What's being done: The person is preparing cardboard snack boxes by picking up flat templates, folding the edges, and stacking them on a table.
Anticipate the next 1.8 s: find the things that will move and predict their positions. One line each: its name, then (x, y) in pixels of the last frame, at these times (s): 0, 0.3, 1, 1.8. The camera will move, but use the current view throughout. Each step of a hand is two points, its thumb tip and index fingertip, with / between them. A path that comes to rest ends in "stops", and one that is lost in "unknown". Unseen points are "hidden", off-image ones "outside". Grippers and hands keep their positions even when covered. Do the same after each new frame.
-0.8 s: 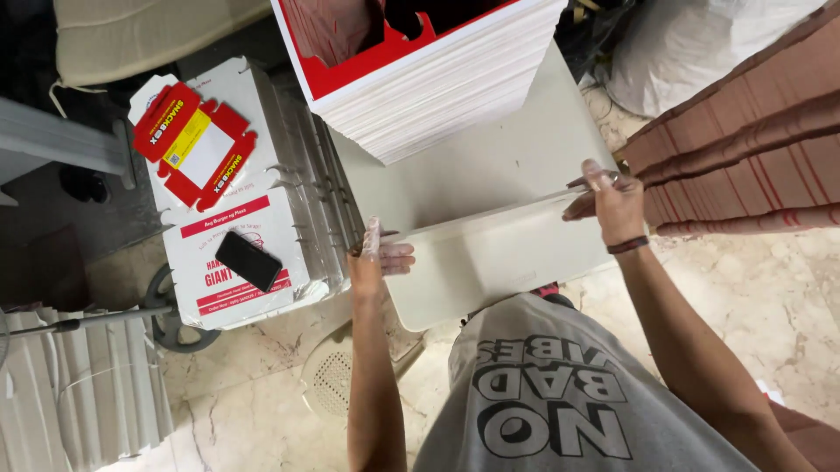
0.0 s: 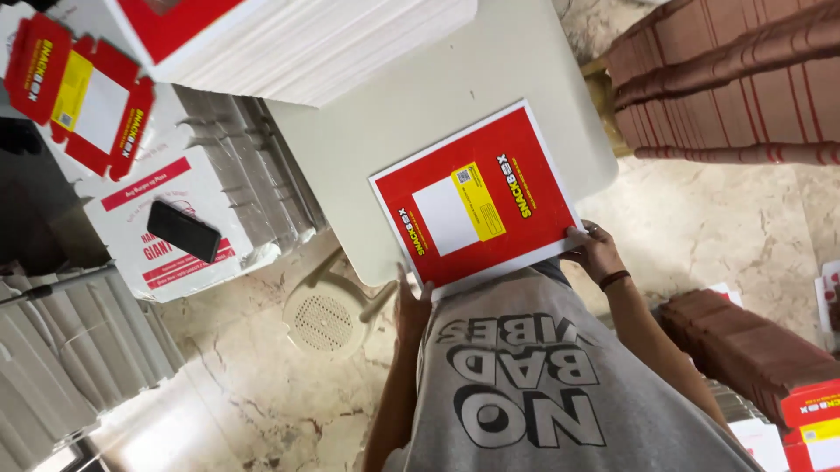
left hand: (431, 280)/(399, 260) (521, 228)/(503, 174) (523, 224)/(528, 165) (517, 218)/(524, 159)
right hand: (569, 226)/(565, 223) (552, 222)/(544, 222) (543, 198)/(555, 212) (511, 114)/(518, 126)

